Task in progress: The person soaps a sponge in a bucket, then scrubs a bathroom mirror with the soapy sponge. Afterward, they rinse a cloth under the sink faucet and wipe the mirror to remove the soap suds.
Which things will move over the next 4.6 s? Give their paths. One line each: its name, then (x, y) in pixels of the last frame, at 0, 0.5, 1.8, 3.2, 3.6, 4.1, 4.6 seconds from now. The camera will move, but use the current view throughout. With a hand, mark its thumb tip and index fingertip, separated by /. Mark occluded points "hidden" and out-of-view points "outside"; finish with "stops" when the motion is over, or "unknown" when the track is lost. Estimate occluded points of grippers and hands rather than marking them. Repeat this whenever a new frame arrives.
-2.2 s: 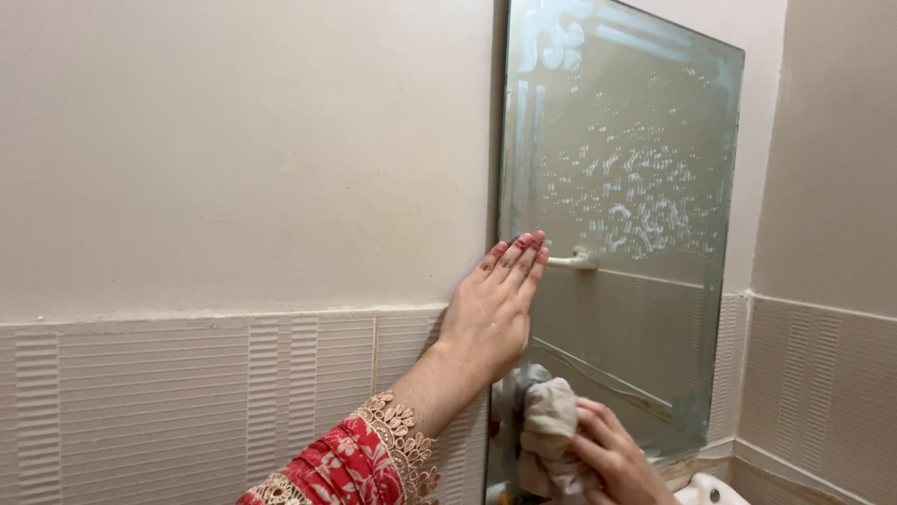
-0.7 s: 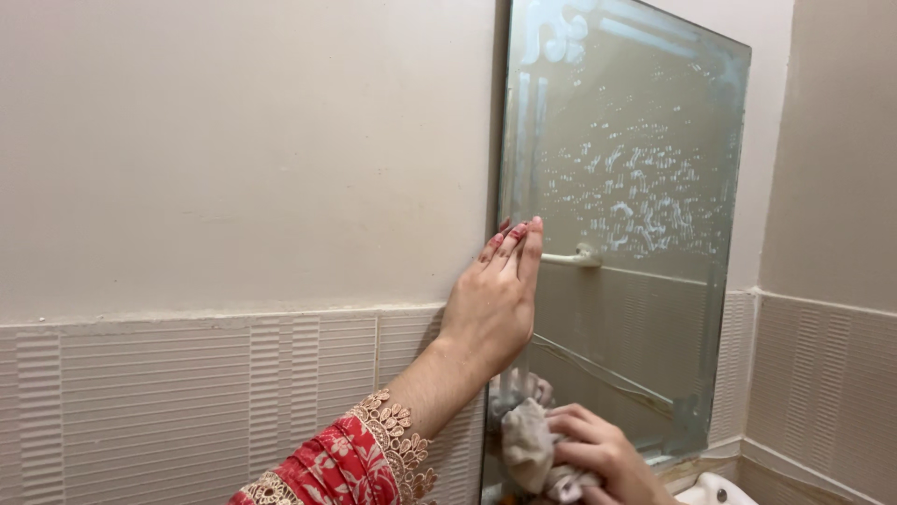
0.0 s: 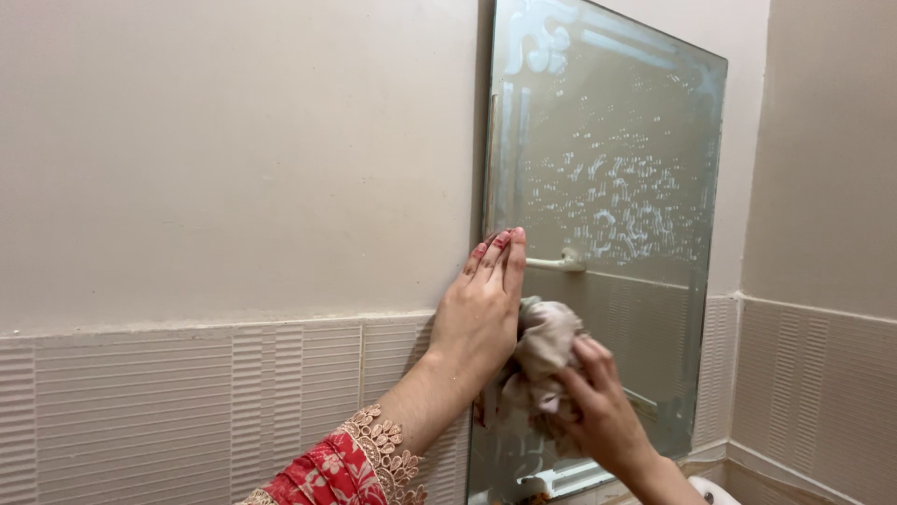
crumpled off-white cloth: (548, 358) (648, 372) (619, 385) (614, 244) (673, 215) (673, 291) (648, 278)
left hand: (513, 291)/(509, 230) (498, 291)/(515, 230) (503, 296)/(520, 234) (571, 287)/(564, 227) stops
right hand: (547, 405)/(552, 364) (637, 362)/(662, 347) (623, 403)/(623, 362) (622, 239)/(622, 210) (682, 227)/(696, 195) (647, 315)/(683, 290) (639, 323)/(639, 286)

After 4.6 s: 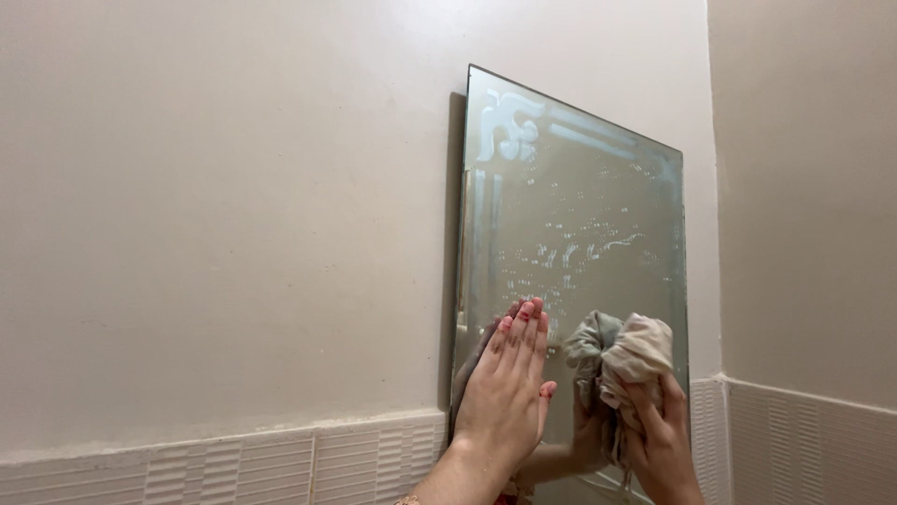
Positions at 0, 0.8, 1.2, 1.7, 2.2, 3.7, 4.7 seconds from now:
crumpled off-white cloth: (635, 365) (706, 447) (727, 499) (670, 358) (646, 421) (594, 271) (646, 308)
left hand: (552, 381)/(539, 314) (554, 383)/(542, 315) (556, 381)/(542, 313) (553, 385)/(542, 316) (556, 383)/(545, 315) (562, 383)/(542, 304) (574, 391)/(539, 307)
right hand: (630, 416)/(626, 373) (685, 452)/(715, 426) (752, 485)/(748, 485) (694, 347)/(705, 338) (634, 464)/(646, 417) (591, 298)/(587, 259) (643, 323)/(665, 287)

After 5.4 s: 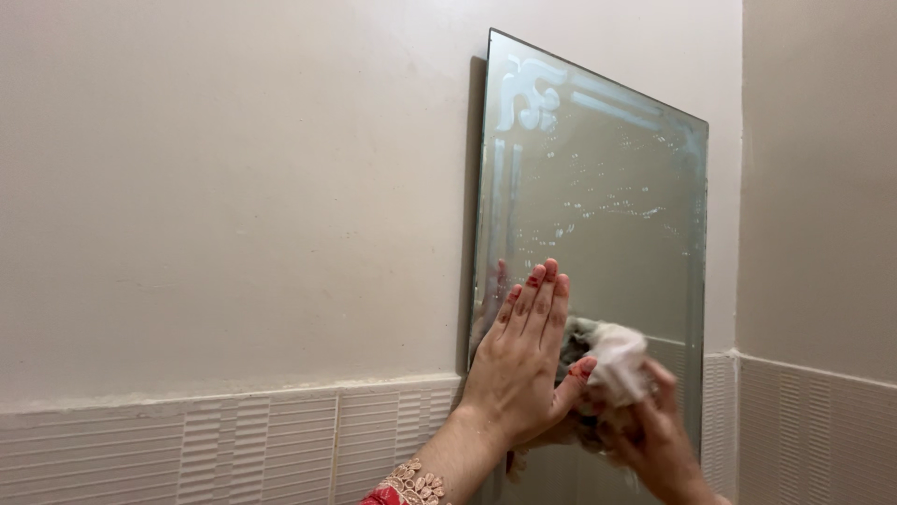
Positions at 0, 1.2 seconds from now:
crumpled off-white cloth: (617, 372) (546, 293)
left hand: (590, 358)/(554, 276) (495, 278)/(474, 230)
right hand: (600, 420)/(612, 367) (538, 339)/(531, 314)

